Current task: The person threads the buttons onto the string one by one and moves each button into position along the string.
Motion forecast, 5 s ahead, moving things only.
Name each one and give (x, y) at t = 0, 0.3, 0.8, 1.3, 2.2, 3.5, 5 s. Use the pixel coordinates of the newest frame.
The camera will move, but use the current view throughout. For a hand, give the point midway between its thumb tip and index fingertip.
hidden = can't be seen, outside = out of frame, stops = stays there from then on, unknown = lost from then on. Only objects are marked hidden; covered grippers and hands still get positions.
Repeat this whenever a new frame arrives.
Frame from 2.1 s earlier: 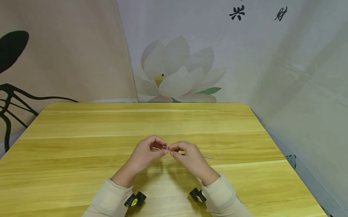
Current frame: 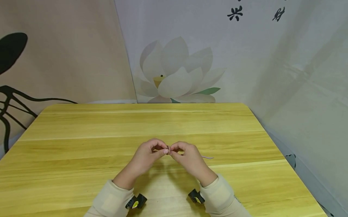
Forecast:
round purple button: (169, 151) (168, 150) (169, 150) (168, 151) (169, 153) (170, 157) (172, 162)
thin pale pink string: (180, 153) (180, 153) (178, 155) (178, 156) (178, 155) (165, 154) (167, 157)
left hand: (165, 150) (165, 150) (163, 150) (163, 151) (162, 150) (157, 151) (156, 150)
right hand: (166, 152) (165, 152) (163, 151) (162, 152) (163, 155) (165, 159) (167, 164)

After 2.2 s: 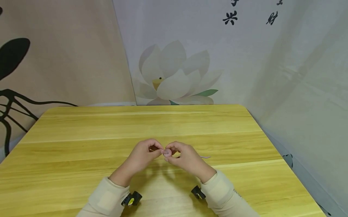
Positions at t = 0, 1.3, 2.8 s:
round purple button: (167, 153) (169, 157) (171, 163)
thin pale pink string: (176, 155) (164, 154) (166, 157)
right hand: (161, 155) (164, 159) (166, 164)

